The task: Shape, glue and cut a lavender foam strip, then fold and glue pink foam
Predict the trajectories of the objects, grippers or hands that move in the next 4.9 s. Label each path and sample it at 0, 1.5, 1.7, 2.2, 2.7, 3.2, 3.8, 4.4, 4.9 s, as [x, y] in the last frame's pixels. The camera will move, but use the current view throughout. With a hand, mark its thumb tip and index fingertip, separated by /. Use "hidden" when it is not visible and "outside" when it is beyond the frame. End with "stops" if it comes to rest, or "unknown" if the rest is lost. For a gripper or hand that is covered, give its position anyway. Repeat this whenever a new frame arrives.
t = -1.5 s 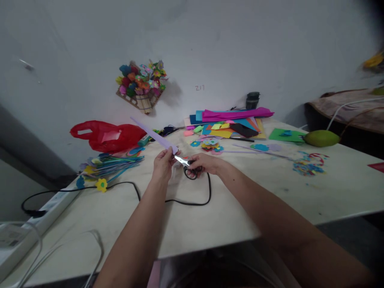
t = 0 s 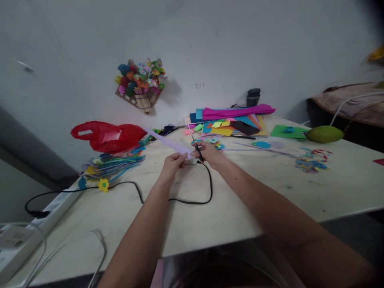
lavender foam strip: [170, 143] [159, 145] [160, 145] [162, 144] [161, 143] [162, 143] [161, 142] [162, 143] [161, 147]
black-handled scissors: [197, 148] [195, 156] [194, 157] [194, 158] stops
left hand: [188, 153]/[185, 161] [171, 148]/[170, 152] [171, 148]/[171, 152] [173, 148]/[173, 153] [172, 148]/[173, 153] [173, 148]/[172, 153] [172, 148]/[170, 151] [168, 147]/[168, 150] [165, 147]/[165, 152]
right hand: [190, 152]/[192, 146] [193, 158]/[194, 162] [193, 159]/[193, 164] [192, 160]/[194, 166] [192, 161]/[193, 166] [192, 161]/[192, 166] [191, 163]/[193, 167] stops

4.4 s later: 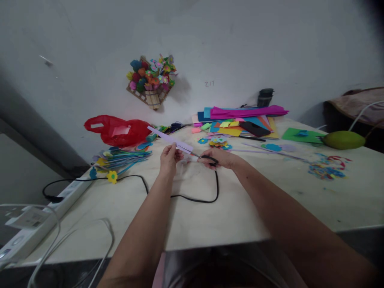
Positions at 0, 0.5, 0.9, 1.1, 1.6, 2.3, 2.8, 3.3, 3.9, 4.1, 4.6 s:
lavender foam strip: [170, 139] [170, 143] [171, 144] [172, 144] [172, 144] [171, 144] [171, 143] [172, 143] [172, 146] stops

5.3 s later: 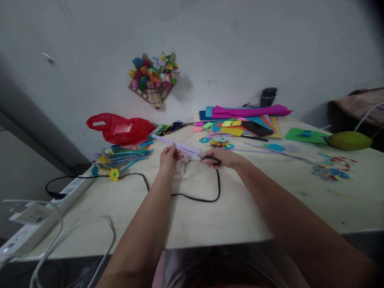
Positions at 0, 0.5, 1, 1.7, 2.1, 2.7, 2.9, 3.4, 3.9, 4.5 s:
right hand: [202, 163]/[202, 164] [203, 163]/[201, 164] [202, 162]/[201, 164] [202, 164]/[202, 164] [202, 162]/[198, 153] [202, 163]/[199, 162] [201, 162]/[202, 165] stops

